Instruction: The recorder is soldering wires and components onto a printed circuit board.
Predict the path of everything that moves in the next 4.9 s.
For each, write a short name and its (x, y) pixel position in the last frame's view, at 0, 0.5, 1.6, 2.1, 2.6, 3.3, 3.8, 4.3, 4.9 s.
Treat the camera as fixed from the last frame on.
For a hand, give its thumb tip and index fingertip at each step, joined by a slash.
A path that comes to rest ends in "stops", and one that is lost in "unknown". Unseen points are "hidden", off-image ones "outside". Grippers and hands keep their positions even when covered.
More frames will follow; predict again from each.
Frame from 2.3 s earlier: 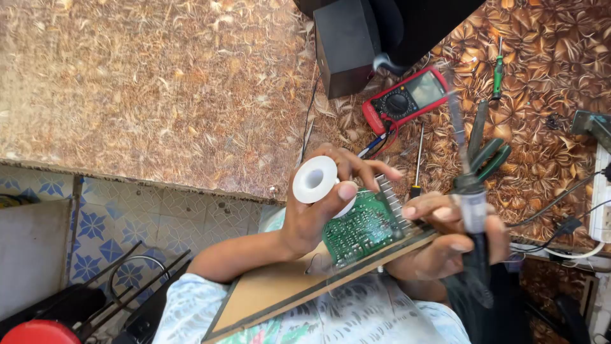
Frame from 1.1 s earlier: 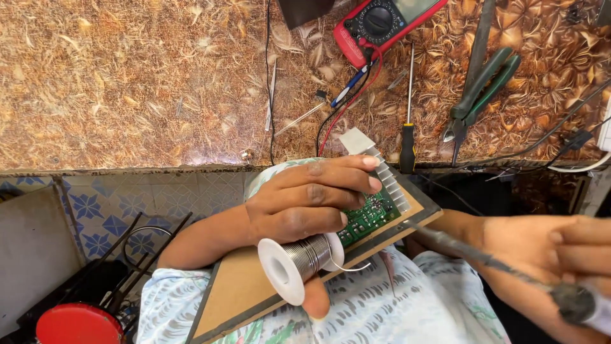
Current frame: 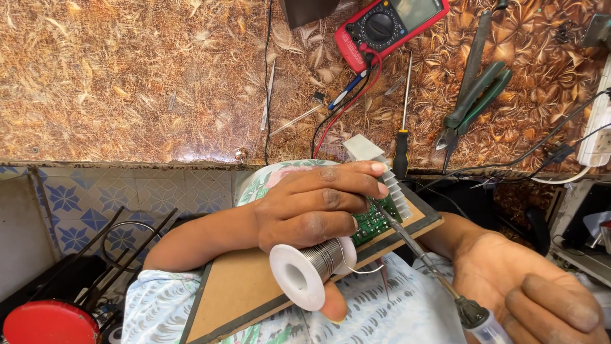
soldering iron: (471, 312) (471, 320) (464, 310) (466, 316) (456, 316) (452, 315) (452, 317) (457, 318) (501, 313)
left hand: (340, 338)/(352, 225) (332, 331)/(350, 227) (340, 327)/(352, 226) (340, 328)/(351, 225) (340, 327)/(352, 226) (341, 327)/(353, 227) (340, 327)/(351, 225) (339, 327)/(350, 226) (348, 322)/(354, 222)
right hand: (495, 333)/(498, 311) (503, 334)/(501, 323) (517, 333)/(502, 308) outside/(499, 322) (493, 343)/(488, 325) outside/(484, 328) outside/(486, 325) outside/(488, 325) (529, 341)/(522, 317)

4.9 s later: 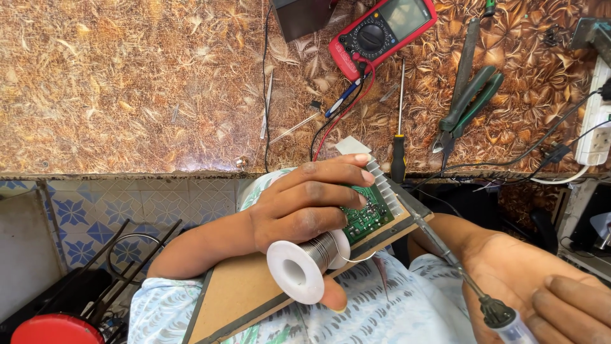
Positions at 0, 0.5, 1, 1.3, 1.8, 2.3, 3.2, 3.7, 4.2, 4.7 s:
soldering iron: (495, 311) (474, 317) (523, 320) (525, 301) (518, 244) (516, 248) (516, 293) (480, 288) (477, 290) (475, 292)
white spool of solder wire: (308, 262) (313, 264) (311, 244) (296, 235) (294, 227) (293, 229) (321, 256) stops
left hand: (340, 317)/(344, 220) (350, 314)/(346, 223) (357, 244)/(353, 207) (338, 247)/(320, 198) (334, 241)/(314, 201) (333, 242)/(314, 204) (364, 299)/(350, 217) (366, 294)/(349, 216) (365, 298)/(348, 219) (368, 299)/(342, 224)
right hand: (523, 337)/(517, 314) (496, 318)/(499, 309) (546, 341)/(562, 321) (574, 343)/(527, 286) (607, 282)/(540, 246) (603, 286)/(546, 246) (571, 331)/(540, 302) (525, 339)/(513, 302) (518, 337)/(514, 310) (508, 332)/(515, 311)

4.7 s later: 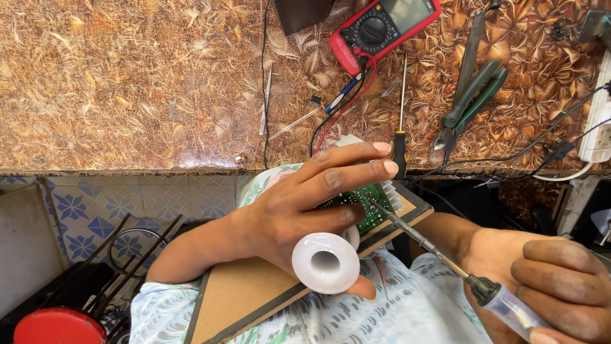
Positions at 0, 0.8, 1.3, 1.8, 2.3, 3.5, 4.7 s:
soldering iron: (482, 290) (484, 293) (475, 291) (480, 294) (472, 293) (591, 234) outside
white spool of solder wire: (327, 257) (327, 256) (326, 257) (326, 256) (326, 257) (306, 247) (307, 207)
green circuit board with heatsink on wooden panel: (360, 226) (360, 225) (359, 225) (358, 225) (359, 225) (359, 225) (366, 206)
left hand: (373, 298)/(347, 221) (372, 296)/(349, 221) (373, 295)/(350, 222) (373, 294)/(348, 221) (372, 295)/(349, 222) (317, 328)/(346, 215) (277, 229)/(330, 190)
right hand: (517, 331)/(523, 309) (542, 343)/(515, 308) outside/(507, 307) outside/(512, 307) (511, 336)/(503, 301) (584, 310)/(532, 255) outside

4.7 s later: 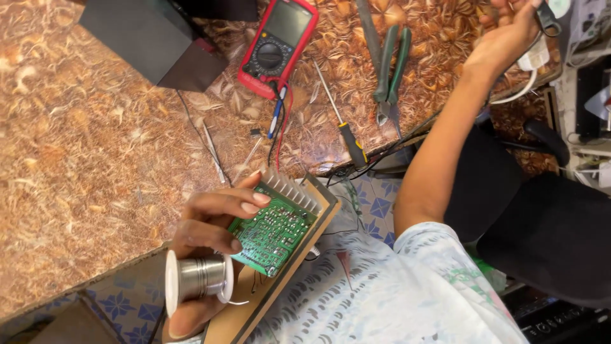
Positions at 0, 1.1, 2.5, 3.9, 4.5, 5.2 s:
soldering iron: (540, 8) hidden (391, 41) stops
white spool of solder wire: (200, 280) (182, 290) (164, 283) (152, 266) stops
green circuit board with heatsink on wooden panel: (264, 250) (238, 280) (223, 279) (212, 284) (208, 279) (205, 275)
left hand: (160, 320)/(232, 248) (147, 343)/(237, 261) (122, 321)/(223, 257) (107, 289)/(209, 246) (96, 295)/(205, 250) (95, 292)/(210, 249)
right hand: (542, 3)/outside (300, 280)/(278, 273) (282, 263)/(266, 243) (252, 259)/(253, 256) (284, 244)/(276, 222) (289, 232)/(281, 218)

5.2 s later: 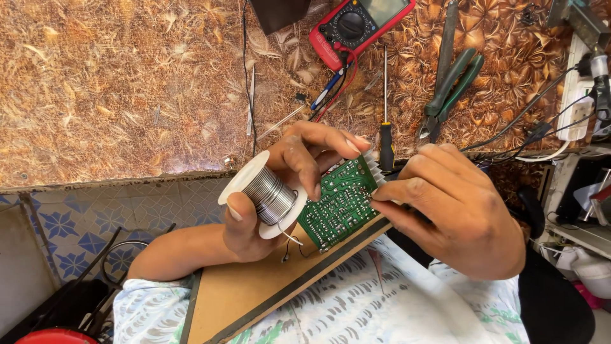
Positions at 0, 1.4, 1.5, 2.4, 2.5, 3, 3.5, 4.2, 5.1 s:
white spool of solder wire: (264, 194) (263, 192) (263, 192) (262, 193) (263, 194) (263, 193) (262, 193) (265, 194) (308, 207)
green circuit board with heatsink on wooden panel: (327, 223) (326, 223) (325, 223) (326, 224) (325, 224) (326, 222) (326, 223) (328, 223) (351, 214)
left hand: (227, 198)/(314, 199) (228, 197)/(313, 196) (228, 197)/(313, 196) (226, 196)/(312, 198) (227, 198)/(313, 199) (228, 197)/(312, 199) (226, 195)/(311, 199) (229, 198)/(311, 202) (362, 231)/(333, 207)
right hand: (376, 210)/(384, 194) (370, 214)/(375, 194) (369, 214)/(374, 194) (376, 226)/(369, 200) (374, 226)/(367, 200) (380, 230)/(370, 203) (381, 230)/(371, 200) (375, 223)/(366, 193) (404, 184)/(403, 188)

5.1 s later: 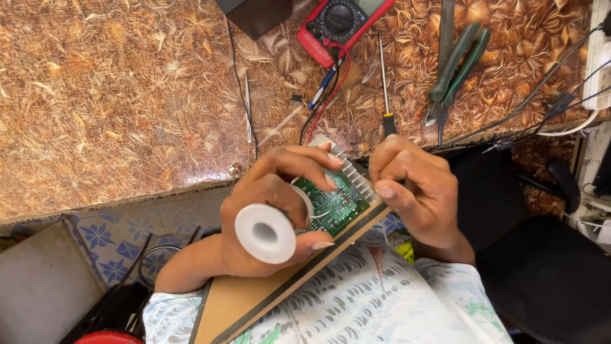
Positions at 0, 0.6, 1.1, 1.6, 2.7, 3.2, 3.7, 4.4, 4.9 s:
soldering iron: hidden hidden hidden hidden hidden hidden hidden (436, 171) (414, 192)
white spool of solder wire: (273, 224) (294, 214) (299, 219) (297, 218) (289, 215) (288, 225) (307, 230) (306, 233) (302, 221)
green circuit board with heatsink on wooden panel: (323, 225) (335, 229) (337, 228) (337, 229) (331, 232) (328, 245) (348, 227) (349, 232) (345, 233)
left hand: (330, 244)/(299, 221) (347, 228)/(319, 189) (345, 220)/(321, 195) (343, 217)/(321, 199) (333, 208)/(313, 196) (333, 232)/(312, 212) (349, 238)/(334, 215) (332, 256)/(324, 204) (340, 245)/(333, 211)
right hand: (379, 188)/(384, 189) (404, 208)/(394, 210) (399, 208)/(392, 209) (399, 210)/(392, 209) (489, 135)/(449, 148) (601, 61)/(591, 45) unknown

